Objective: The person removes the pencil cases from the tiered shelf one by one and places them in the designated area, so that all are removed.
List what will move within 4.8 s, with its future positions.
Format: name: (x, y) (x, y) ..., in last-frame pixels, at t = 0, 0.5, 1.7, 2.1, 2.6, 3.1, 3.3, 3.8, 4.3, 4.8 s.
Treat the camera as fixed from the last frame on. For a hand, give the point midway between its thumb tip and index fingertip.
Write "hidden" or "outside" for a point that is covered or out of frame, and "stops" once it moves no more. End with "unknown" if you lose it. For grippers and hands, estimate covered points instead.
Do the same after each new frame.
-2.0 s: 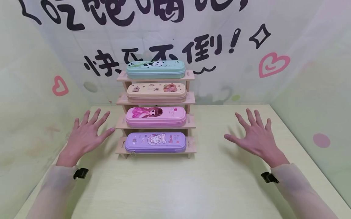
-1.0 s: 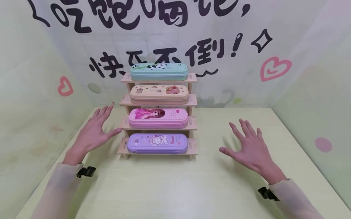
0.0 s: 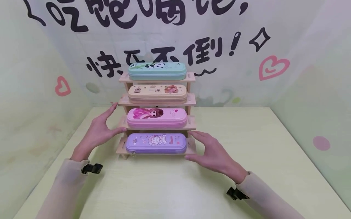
purple pencil case: (156, 143) (156, 143) (159, 143) (160, 144) (162, 144) (164, 145) (164, 145) (166, 145) (167, 145) (171, 147)
right hand: (187, 145) (179, 144) (180, 145) (182, 146) (183, 146) (186, 146) (186, 147) (188, 146) (188, 146) (192, 148)

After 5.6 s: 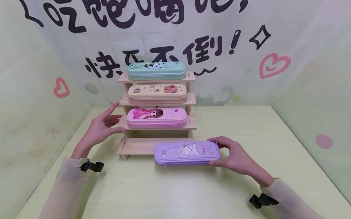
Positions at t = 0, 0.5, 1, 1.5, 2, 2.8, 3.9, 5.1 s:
purple pencil case: (187, 153) (208, 151) (226, 149) (236, 143) (237, 133) (237, 129) (236, 127) (233, 121)
right hand: (209, 153) (230, 152) (249, 151) (258, 144) (258, 135) (258, 129) (256, 127) (250, 120)

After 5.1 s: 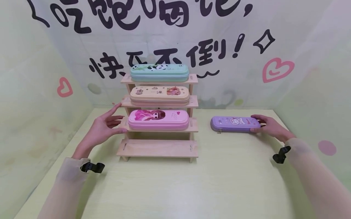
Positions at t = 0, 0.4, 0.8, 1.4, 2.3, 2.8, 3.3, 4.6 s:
right hand: (253, 123) (253, 122) (253, 121) (254, 120) (228, 126) (205, 126) (189, 122) (179, 120)

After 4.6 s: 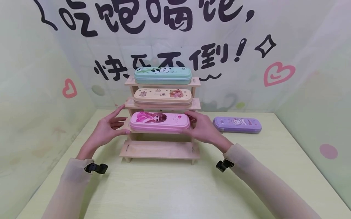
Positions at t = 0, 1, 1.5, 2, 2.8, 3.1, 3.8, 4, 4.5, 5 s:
pink pencil case: (160, 122) (169, 123) (173, 125) (173, 125) (177, 126) (180, 127) (197, 130) (206, 130) (229, 130) (245, 133)
right hand: (181, 122) (190, 124) (195, 126) (194, 126) (196, 127) (200, 129) (219, 131) (228, 131) (253, 132) (270, 136)

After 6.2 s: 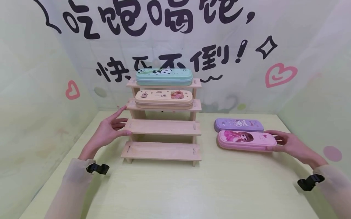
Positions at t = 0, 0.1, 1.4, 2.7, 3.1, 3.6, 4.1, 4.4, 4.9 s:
right hand: (269, 141) (269, 140) (266, 139) (271, 138) (260, 131) (236, 126) (215, 114) (204, 106) (191, 101)

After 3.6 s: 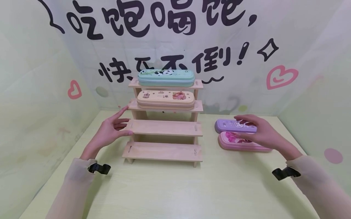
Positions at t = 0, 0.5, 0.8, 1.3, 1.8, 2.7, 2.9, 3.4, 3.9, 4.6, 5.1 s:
right hand: (237, 127) (216, 115) (205, 107) (193, 102) (189, 102) (184, 99) (184, 100) (188, 101) (188, 102) (188, 103) (191, 102)

